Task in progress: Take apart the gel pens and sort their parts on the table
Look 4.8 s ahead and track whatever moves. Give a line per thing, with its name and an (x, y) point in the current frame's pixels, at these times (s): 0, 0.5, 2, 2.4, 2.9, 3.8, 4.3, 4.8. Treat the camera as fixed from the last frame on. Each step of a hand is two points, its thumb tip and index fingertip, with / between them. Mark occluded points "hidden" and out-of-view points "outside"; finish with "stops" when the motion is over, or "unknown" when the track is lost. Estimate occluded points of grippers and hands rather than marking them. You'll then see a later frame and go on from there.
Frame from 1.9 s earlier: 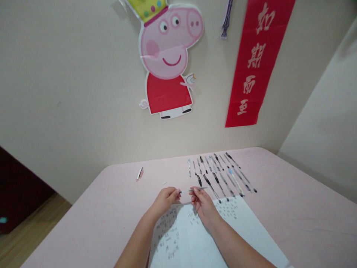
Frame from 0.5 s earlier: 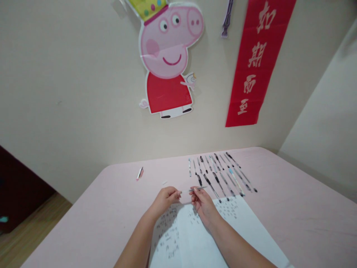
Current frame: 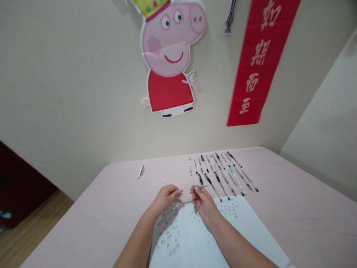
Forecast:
clear gel pen with black end: (195, 188) (195, 189) (195, 203) (197, 194) (194, 194) (199, 199) (197, 203) (197, 204)
left hand: (183, 191)/(180, 197) (183, 193)/(180, 197) (170, 207)/(177, 203) (170, 215)/(179, 211) (171, 217)/(181, 216) (172, 219)/(184, 222) stops
right hand: (195, 187)/(194, 188) (195, 187)/(194, 189) (192, 190)/(189, 186) (191, 193)/(191, 190) (192, 190)/(187, 192) (188, 207)/(188, 208) (190, 210)/(189, 213) (191, 211)/(188, 214)

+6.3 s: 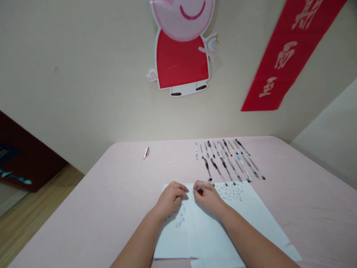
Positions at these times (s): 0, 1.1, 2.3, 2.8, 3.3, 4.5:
clear gel pen with black end: (203, 185) (203, 185) (206, 186) (206, 180) (202, 180) (197, 177)
small translucent pen cap: (172, 162) (172, 162) (172, 162) (172, 162) hidden (181, 169)
left hand: (178, 197)/(189, 201) (178, 198)/(189, 201) (179, 199)/(188, 202) (174, 179)/(181, 179) (170, 164)/(171, 165) (179, 172)/(184, 170)
right hand: (196, 191)/(194, 194) (197, 191)/(195, 194) (197, 186)/(192, 186) (198, 181)/(197, 182) (198, 180)/(192, 175) (199, 179)/(193, 175)

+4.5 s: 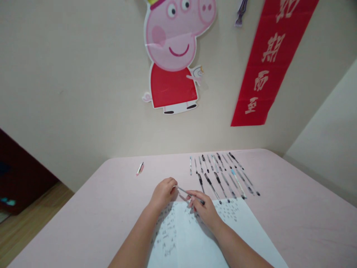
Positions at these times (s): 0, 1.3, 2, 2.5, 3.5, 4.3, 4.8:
clear gel pen with black end: (190, 194) (190, 196) (195, 194) (194, 190) stops
small translucent pen cap: (175, 186) (179, 190) (189, 184) (193, 184) stops
left hand: (172, 189)/(178, 188) (176, 190)/(181, 191) (174, 189)/(180, 178) (176, 188)/(179, 187) (175, 189)/(178, 189) (142, 166)/(139, 167) (144, 167)/(141, 167)
right hand: (191, 197)/(185, 193) (191, 196)/(185, 193) (193, 196)/(189, 192) (196, 198)/(191, 190) (186, 212)/(180, 213) stops

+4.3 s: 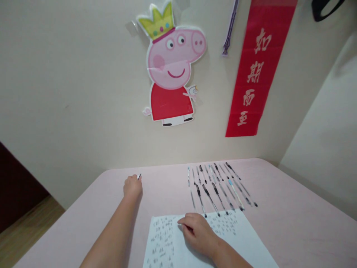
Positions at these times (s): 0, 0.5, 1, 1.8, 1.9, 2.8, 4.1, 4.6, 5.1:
white pen section with black refill: (139, 177) (142, 175) (152, 181) (181, 196) (184, 198) (193, 198) (183, 197) (186, 197) (183, 195)
pink pen barrel: hidden hidden hidden (178, 199) (180, 201) (182, 206) (180, 211) (185, 207) (190, 200)
right hand: (184, 226)/(178, 228) (184, 226)/(178, 229) (184, 226)/(180, 232) (189, 215)/(182, 203) (189, 215)/(183, 200) (196, 207)/(196, 191) (192, 213)/(187, 208) (186, 215)/(184, 212) (189, 209)/(188, 202)

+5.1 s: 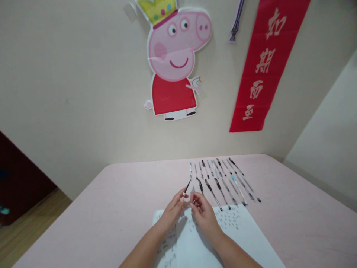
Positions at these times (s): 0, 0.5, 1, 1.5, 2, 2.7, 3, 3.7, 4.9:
white pen section with black refill: (186, 190) (188, 196) (189, 198) (188, 200) (187, 202) (187, 201) (188, 202) (184, 199) (184, 200)
pink pen barrel: (192, 195) (206, 191) (208, 191) (203, 194) (196, 197) (196, 198) (196, 199) (193, 196) (192, 197)
left hand: (185, 198)/(186, 189) (184, 200)/(188, 198) (184, 202)/(188, 198) (186, 203)/(190, 200) (187, 203)/(192, 203) (187, 204)/(190, 206) (187, 205)/(190, 206) (184, 202)/(186, 202) (184, 202)/(186, 202)
right hand: (191, 204)/(191, 197) (203, 192)/(204, 193) (206, 190)/(206, 192) (199, 194)/(200, 196) (194, 198)/(195, 199) (193, 199)/(195, 195) (192, 199)/(195, 201) (197, 196)/(197, 191) (197, 196)/(194, 197)

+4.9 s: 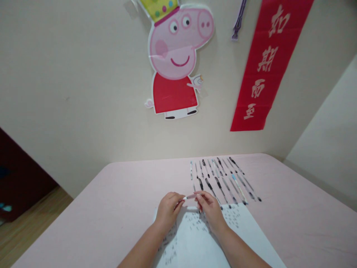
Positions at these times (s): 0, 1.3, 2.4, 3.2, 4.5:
right hand: (197, 194)/(195, 195) (197, 194)/(195, 200) (197, 195)/(192, 196) (197, 195)/(191, 192) (194, 203)/(191, 188)

